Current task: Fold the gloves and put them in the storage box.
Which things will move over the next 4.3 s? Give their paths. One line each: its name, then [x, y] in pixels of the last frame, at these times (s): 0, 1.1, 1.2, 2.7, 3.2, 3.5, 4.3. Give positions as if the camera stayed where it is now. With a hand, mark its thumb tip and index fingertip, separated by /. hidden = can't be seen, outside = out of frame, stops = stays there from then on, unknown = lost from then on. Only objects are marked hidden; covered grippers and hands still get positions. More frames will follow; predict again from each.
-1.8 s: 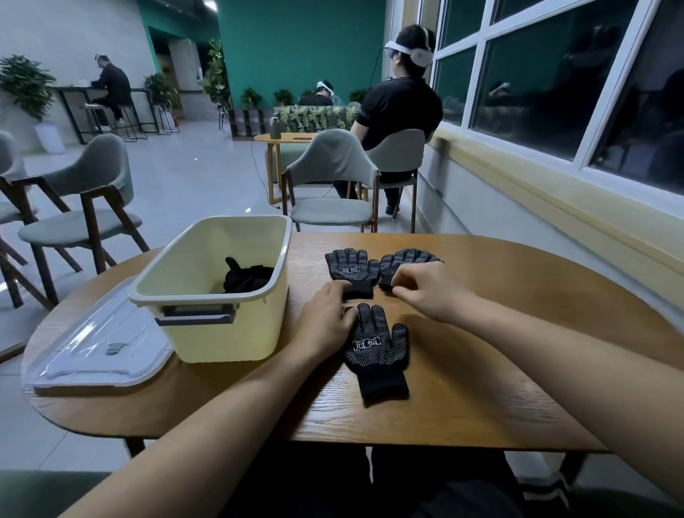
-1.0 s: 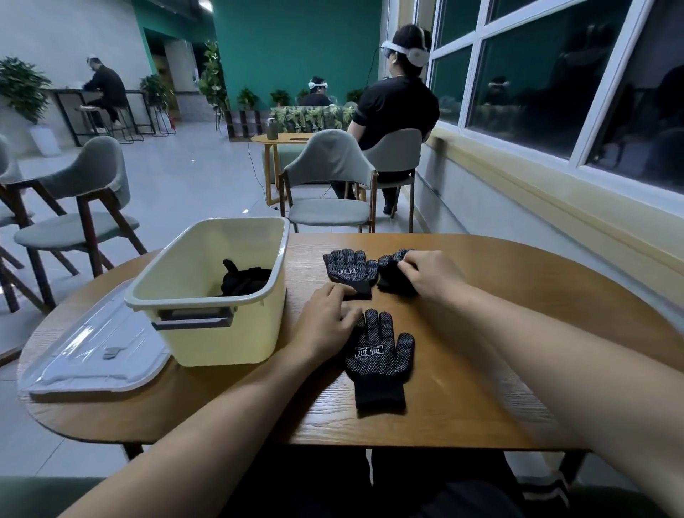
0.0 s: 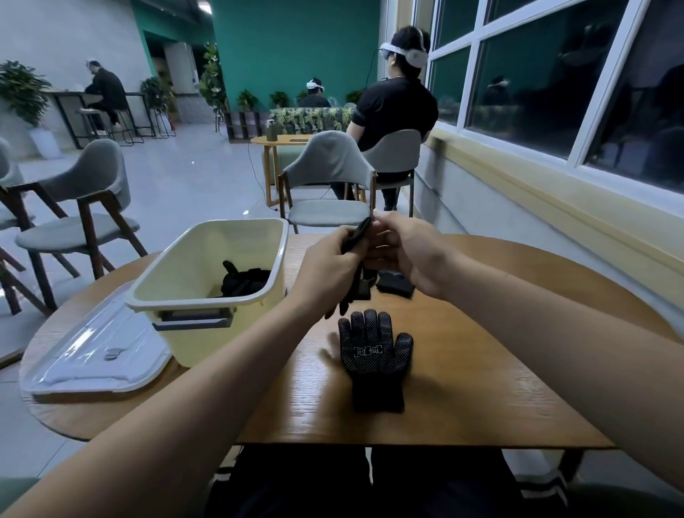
black knit glove with grip dots: [354, 262] [390, 315] [387, 323] [387, 356] stops
left hand: [365, 238]/[370, 238] [378, 344]/[378, 333] [379, 356]/[381, 345] [374, 380]/[373, 343] [370, 377]/[377, 333] [374, 369]/[373, 326] [375, 372]/[381, 340]

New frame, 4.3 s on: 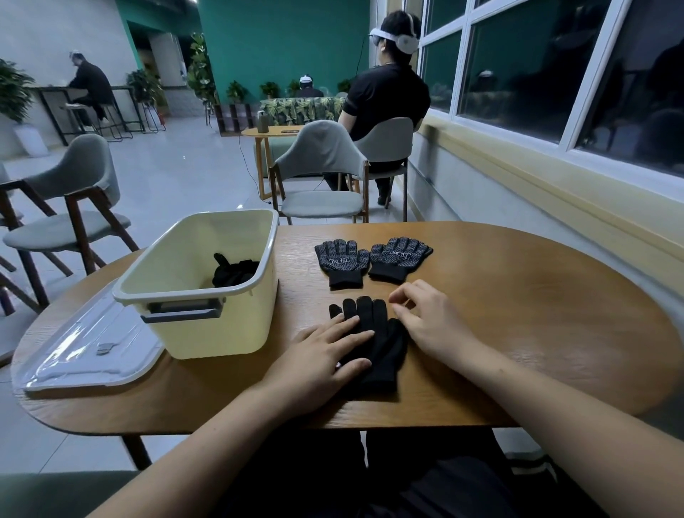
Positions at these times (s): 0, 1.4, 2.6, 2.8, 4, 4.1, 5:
black knit glove with grip dots: [378, 344] [384, 349] [369, 343] [368, 343] [369, 334] stops
left hand: [367, 358]/[373, 327] [371, 367]/[377, 332] [353, 342]/[356, 315] [354, 338]/[355, 306] [358, 381]/[363, 368] [363, 380]/[364, 365] [358, 379]/[369, 367]
right hand: [394, 307]/[392, 307] [366, 299]/[372, 297] [370, 378]/[370, 369] [369, 380]/[370, 371] [378, 380]/[371, 362] [380, 373]/[378, 361] [376, 377]/[377, 369]

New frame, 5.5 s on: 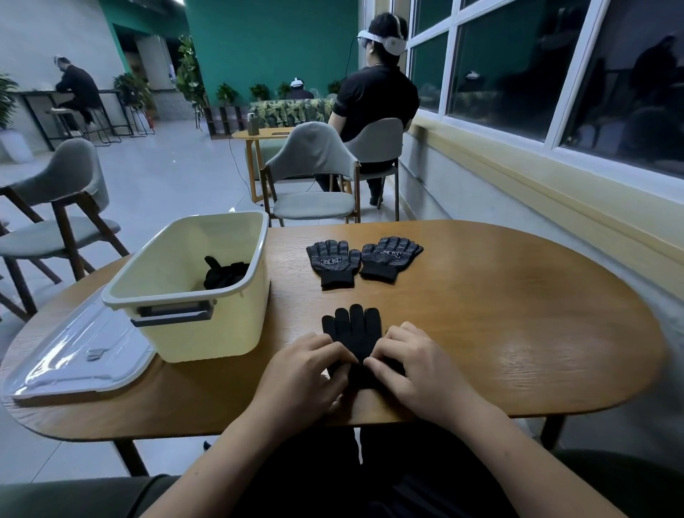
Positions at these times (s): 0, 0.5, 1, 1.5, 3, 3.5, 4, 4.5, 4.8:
black knit glove with grip dots: [357, 335] [357, 336] [358, 350] [358, 349] [356, 355] stops
left hand: [348, 366]/[355, 362] [348, 376]/[355, 362] [345, 369]/[347, 348] [345, 363]/[348, 356] [345, 358]/[349, 352] [343, 376]/[347, 350] [344, 366]/[344, 355] [344, 375]/[349, 351] [344, 367]/[349, 353]
right hand: [368, 361]/[375, 366] [379, 364]/[365, 365] [367, 370]/[371, 365] [373, 357]/[373, 350] [373, 354]/[360, 354] [365, 372]/[356, 347] [358, 372]/[357, 356] [363, 359]/[360, 351] [357, 367]/[361, 352]

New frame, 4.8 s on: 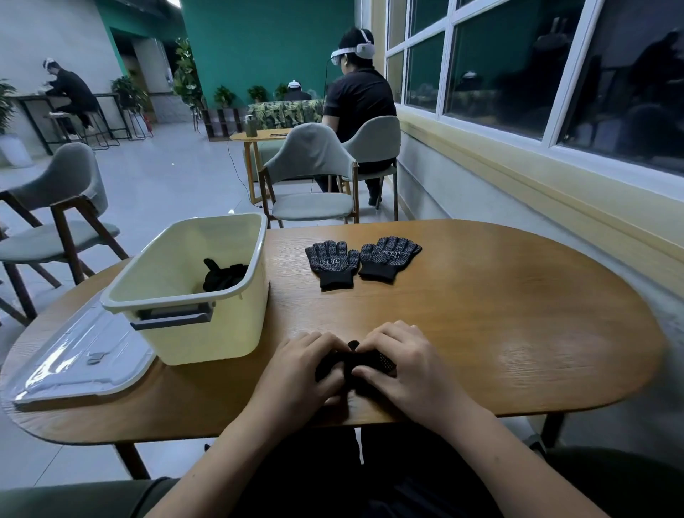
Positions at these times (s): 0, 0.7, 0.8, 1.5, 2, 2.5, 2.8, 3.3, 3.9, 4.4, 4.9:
black knit glove with grip dots: [355, 360] [353, 351] [353, 349] [331, 275] [220, 238] [212, 282] [224, 281] stops
left hand: [343, 368]/[349, 353] [344, 353]/[346, 332] [344, 351]/[345, 327] [326, 285]/[327, 261] [213, 252]/[212, 235] [198, 293]/[204, 276] [214, 262]/[215, 250] [325, 228]/[325, 215] [341, 281]/[344, 265] [330, 276]/[330, 277] [318, 242]/[321, 249]
right hand: [357, 367]/[361, 352] [366, 357]/[361, 334] [367, 354]/[360, 331] [338, 286]/[327, 266] [224, 242]/[225, 232] [206, 282]/[212, 266] [232, 235]/[236, 232] [344, 234]/[344, 232] [370, 276]/[375, 272] [381, 267]/[381, 273] [382, 265]/[385, 271]

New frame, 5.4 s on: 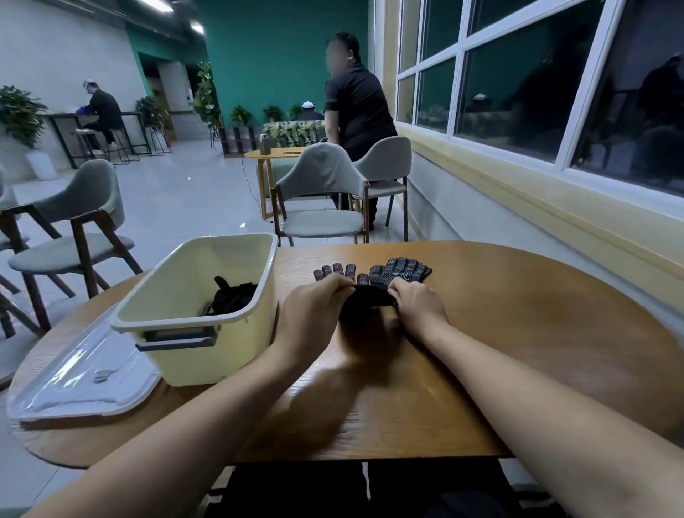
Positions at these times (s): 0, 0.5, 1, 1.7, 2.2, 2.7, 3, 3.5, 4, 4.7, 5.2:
black knit glove with grip dots: [366, 298] [374, 362] [377, 371] [374, 383] [374, 383] [374, 383] [374, 383] [374, 383] hidden hidden hidden
black knit glove with grip dots: [400, 272] [396, 275] [394, 277] [379, 269] [329, 292] [347, 280] [366, 285] [378, 322] [377, 358] [381, 372] [371, 365]
left hand: [347, 288]/[349, 286] [364, 362]/[369, 345] [367, 380]/[370, 353] [345, 318]/[350, 300] [343, 276]/[340, 266] [346, 259]/[353, 262] [370, 280]/[380, 268] [371, 357]/[377, 343] [379, 406]/[386, 394] [377, 405]/[379, 375] [374, 408]/[376, 356]
right hand: [393, 289]/[396, 295] [392, 287]/[393, 294] [398, 281]/[398, 288] [390, 227]/[392, 244] [347, 260]/[327, 264] [361, 256]/[326, 307] [385, 252]/[327, 287] [404, 258]/[349, 297] [390, 277]/[355, 317] [404, 276]/[388, 293] [378, 387]/[375, 343]

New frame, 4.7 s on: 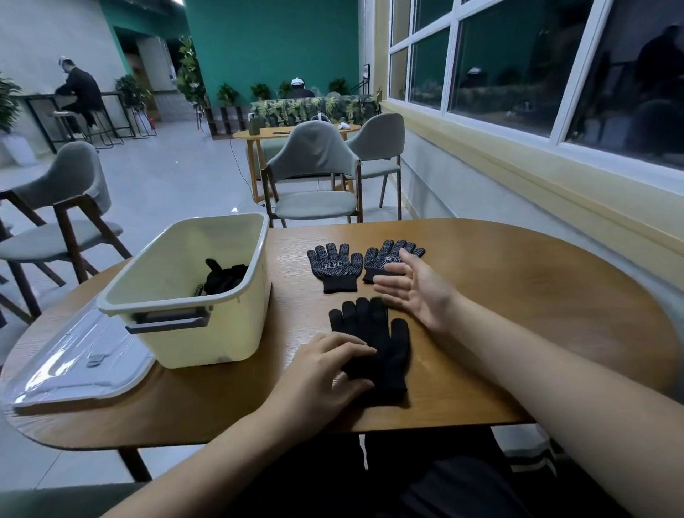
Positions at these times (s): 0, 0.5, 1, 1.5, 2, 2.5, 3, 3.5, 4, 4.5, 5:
black knit glove with grip dots: [376, 347] [366, 341] [365, 344] [361, 347] [361, 346] [361, 347] [361, 347] [361, 348] [361, 347] [361, 347] [366, 340]
left hand: [372, 379]/[374, 350] [369, 382]/[370, 333] [368, 366]/[359, 308] [331, 306]/[324, 309] [334, 305]/[329, 309] [356, 293]/[358, 292] [374, 299]/[372, 296] [365, 289]/[358, 287] [362, 294]/[359, 294] [359, 291]/[351, 287] [358, 370]/[361, 358]
right hand: [398, 253]/[382, 271] [373, 362]/[370, 320] [374, 377]/[371, 329] [375, 380]/[369, 332] stops

